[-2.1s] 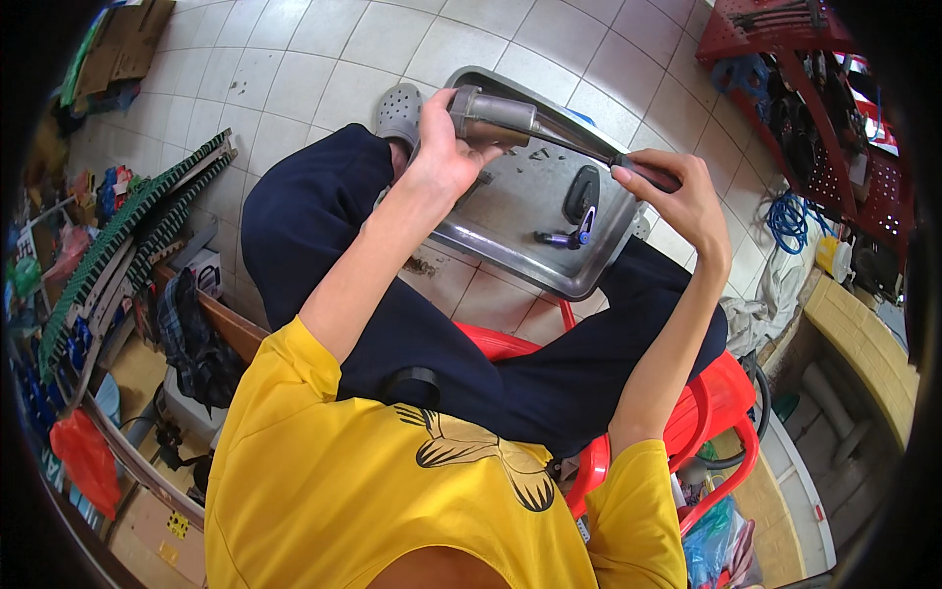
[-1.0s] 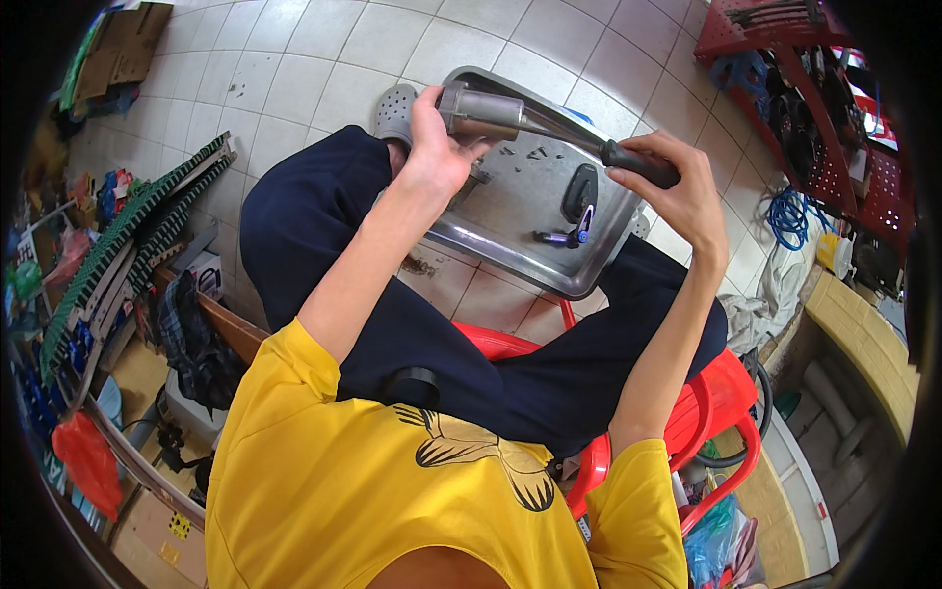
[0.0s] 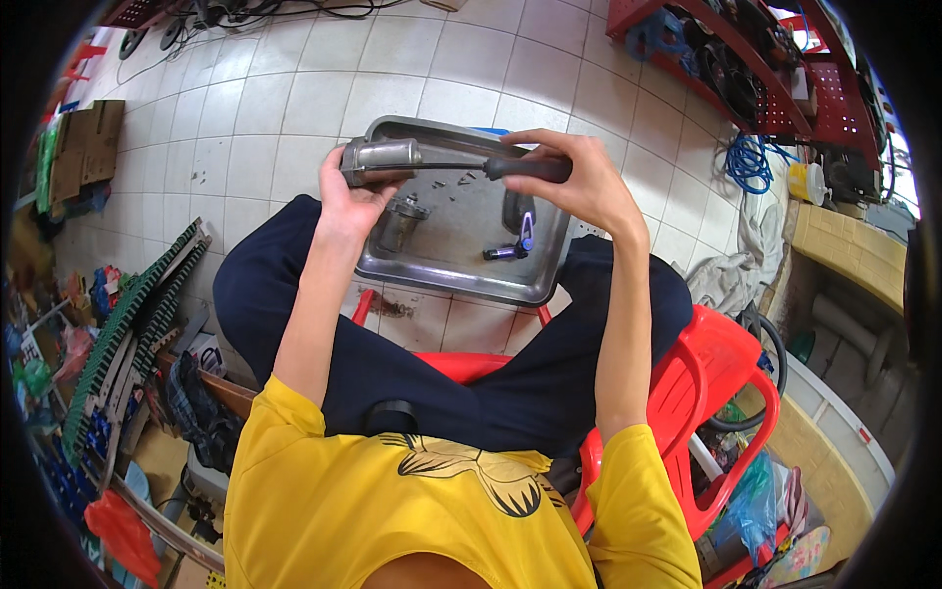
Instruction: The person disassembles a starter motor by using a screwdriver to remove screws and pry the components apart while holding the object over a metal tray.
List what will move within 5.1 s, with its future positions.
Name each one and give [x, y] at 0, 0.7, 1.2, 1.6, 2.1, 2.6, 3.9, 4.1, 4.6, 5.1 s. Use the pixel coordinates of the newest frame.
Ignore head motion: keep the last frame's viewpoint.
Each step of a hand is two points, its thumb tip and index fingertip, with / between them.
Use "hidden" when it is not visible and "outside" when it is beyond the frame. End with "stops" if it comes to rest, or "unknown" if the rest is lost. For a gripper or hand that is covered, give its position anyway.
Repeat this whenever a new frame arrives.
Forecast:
right hand: [511, 193]/[510, 146] [503, 176]/[513, 144] [504, 181]/[526, 159] [507, 164]/[520, 145] [503, 177]/[512, 149] [505, 174]/[506, 139] [509, 175]/[515, 148] [509, 173]/[514, 144] [508, 177]/[510, 141] [512, 180]/[509, 145]

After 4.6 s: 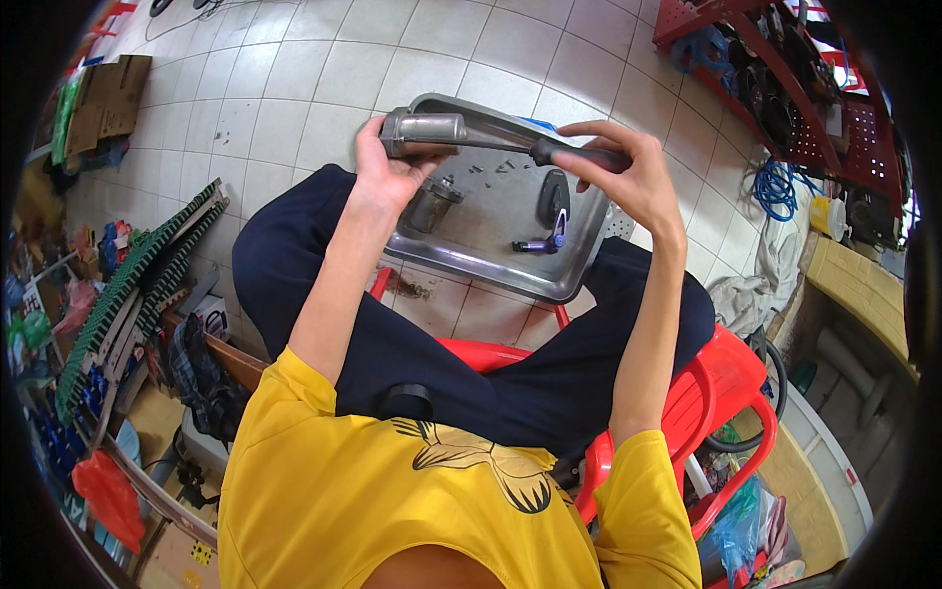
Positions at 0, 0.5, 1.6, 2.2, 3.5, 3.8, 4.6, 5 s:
right hand: [558, 171]/[564, 136] [562, 176]/[563, 140] [565, 145]/[574, 118] [559, 150]/[566, 138] [563, 156]/[571, 129] [566, 144]/[570, 125] [563, 156]/[576, 131] [560, 155]/[572, 133]

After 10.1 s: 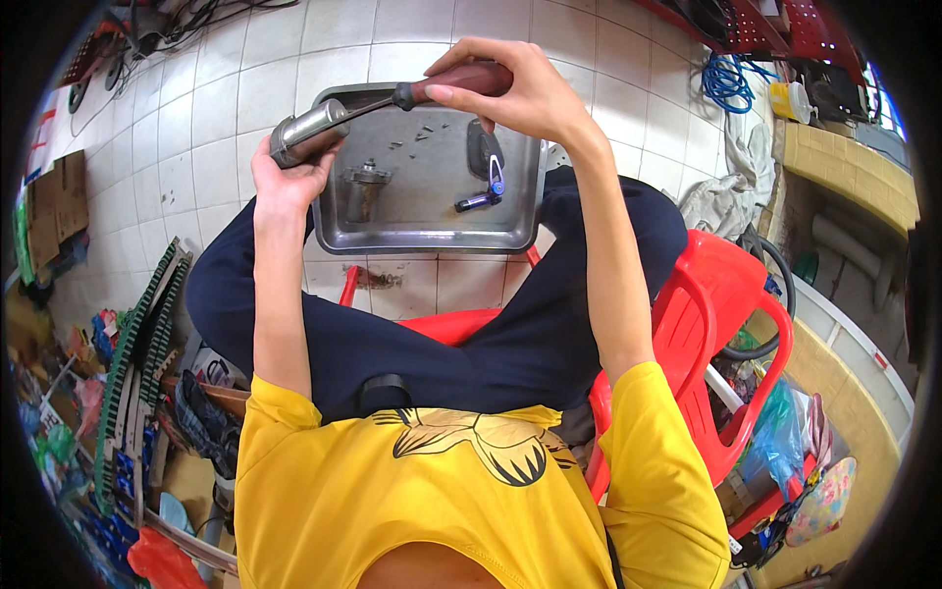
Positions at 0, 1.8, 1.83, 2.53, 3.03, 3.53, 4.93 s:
metal starter motor: [309, 133] [318, 132] [317, 132] [323, 134] stops
screwdriver with red and black handle: [397, 99] [406, 107] [406, 106] [415, 104] [415, 107] [421, 107] [426, 116]
right hand: [433, 99]/[436, 80] [438, 113]/[443, 82] [439, 111]/[443, 80] [454, 109]/[465, 91] [448, 103]/[461, 84] [455, 109]/[457, 88] [449, 128]/[459, 102]

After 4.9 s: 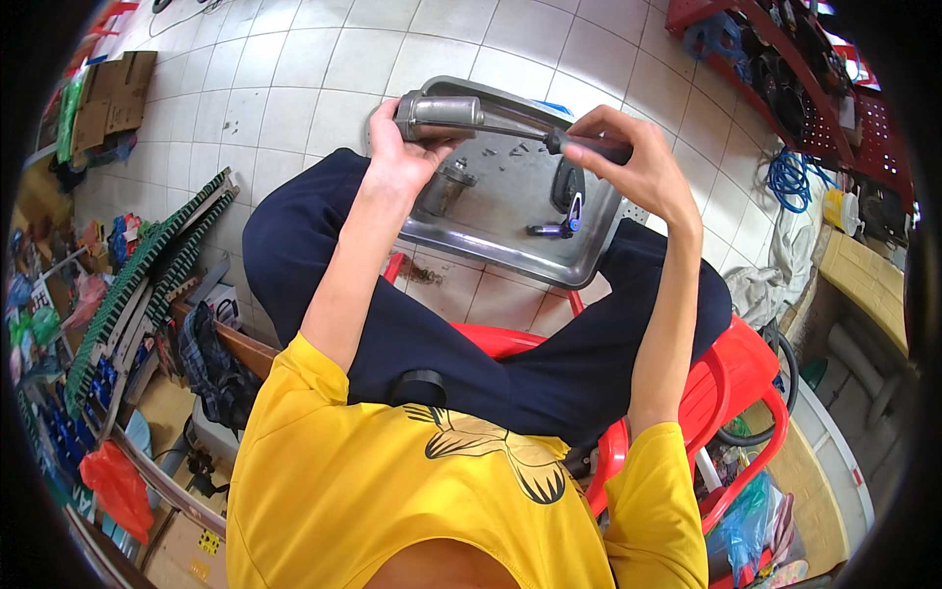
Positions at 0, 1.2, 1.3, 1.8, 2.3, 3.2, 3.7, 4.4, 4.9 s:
left hand: [398, 98]/[435, 94] [392, 101]/[431, 98] [392, 101]/[431, 98] [394, 101]/[434, 98] [395, 102]/[437, 99] [395, 102]/[435, 99] [401, 106]/[445, 105] [409, 117]/[448, 115] [409, 116]/[450, 116]
right hand: [567, 159]/[580, 138] [572, 151]/[578, 120] [570, 153]/[576, 126] [565, 159]/[564, 125] [564, 159]/[567, 133] [566, 170]/[563, 129] [580, 161]/[574, 120] [573, 161]/[567, 121] [576, 161]/[579, 139]

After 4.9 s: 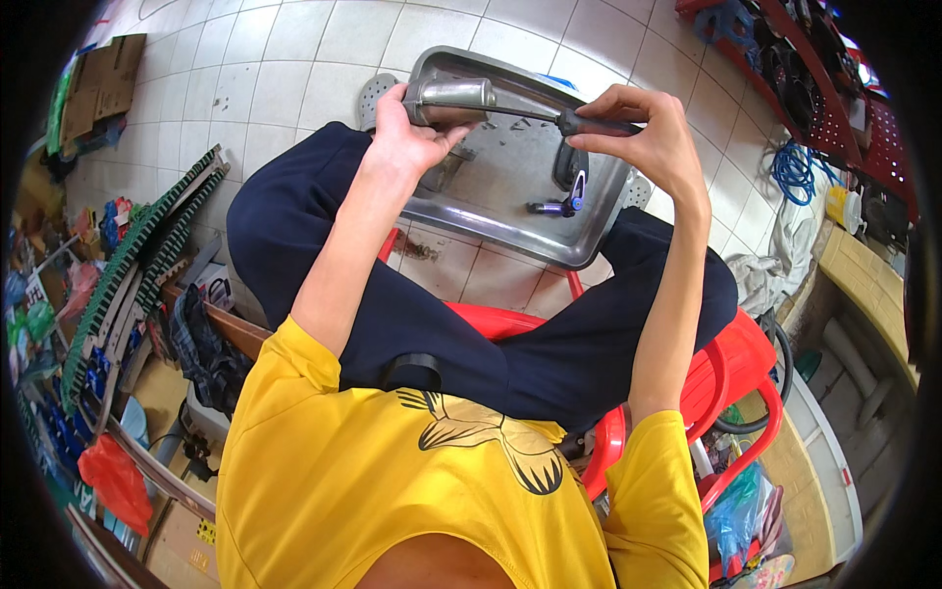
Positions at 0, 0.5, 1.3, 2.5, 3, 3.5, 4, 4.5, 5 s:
screwdriver with red and black handle: [561, 121] [559, 114] [560, 96] [559, 96] [556, 95] [558, 91] [558, 100] stops
right hand: [584, 139]/[587, 115] [586, 132]/[587, 105] [600, 88]/[601, 84] [592, 103]/[612, 73] [598, 109]/[605, 80] [597, 93]/[614, 66] [605, 93]/[612, 74] [612, 84]/[607, 68] [585, 110]/[598, 96]

